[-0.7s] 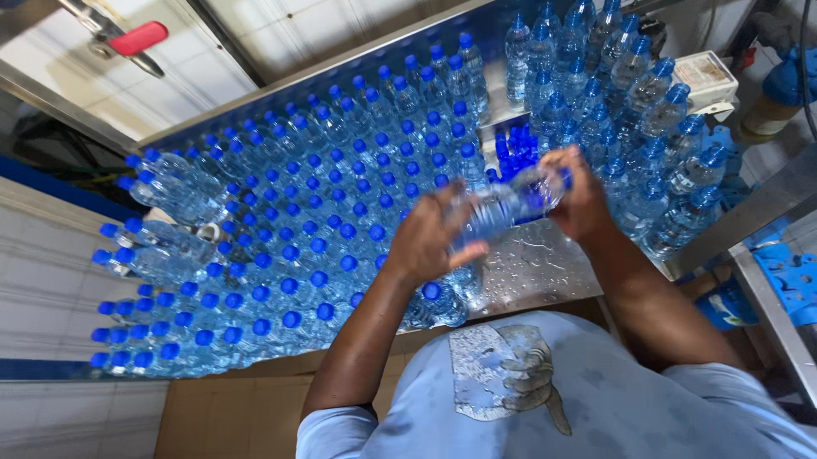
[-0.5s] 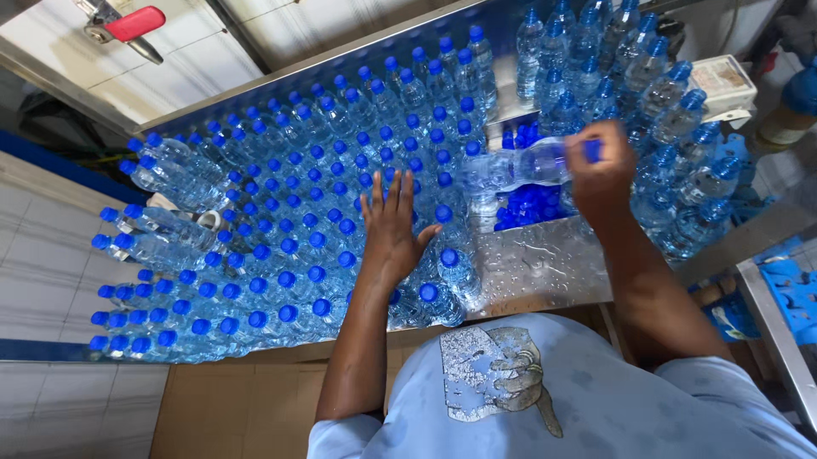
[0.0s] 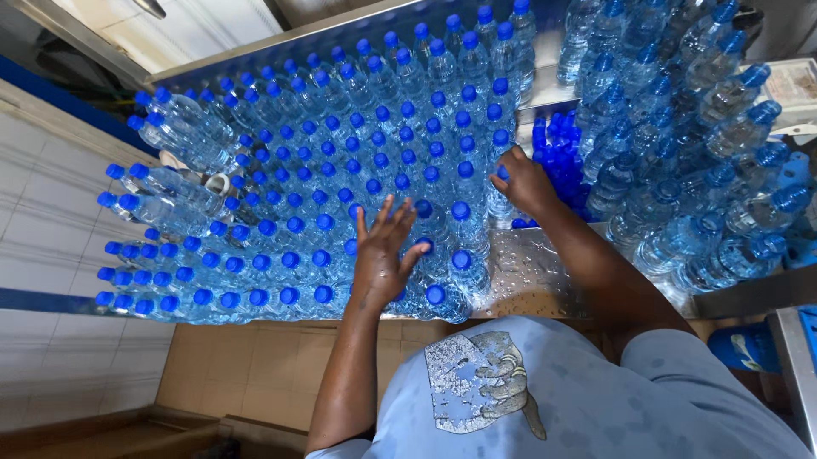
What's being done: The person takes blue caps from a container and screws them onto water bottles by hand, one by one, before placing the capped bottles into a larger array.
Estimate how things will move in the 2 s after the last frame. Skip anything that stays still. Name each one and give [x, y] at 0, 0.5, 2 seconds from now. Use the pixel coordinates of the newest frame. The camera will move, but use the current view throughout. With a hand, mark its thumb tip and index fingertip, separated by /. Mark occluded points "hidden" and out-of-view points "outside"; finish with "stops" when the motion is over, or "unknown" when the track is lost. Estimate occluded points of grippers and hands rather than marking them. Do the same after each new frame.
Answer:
left hand: [434, 245]/[421, 209] [436, 239]/[426, 206] [527, 249]/[544, 245]
right hand: [489, 176]/[500, 164] [511, 231]/[507, 233] [720, 281]/[724, 276]

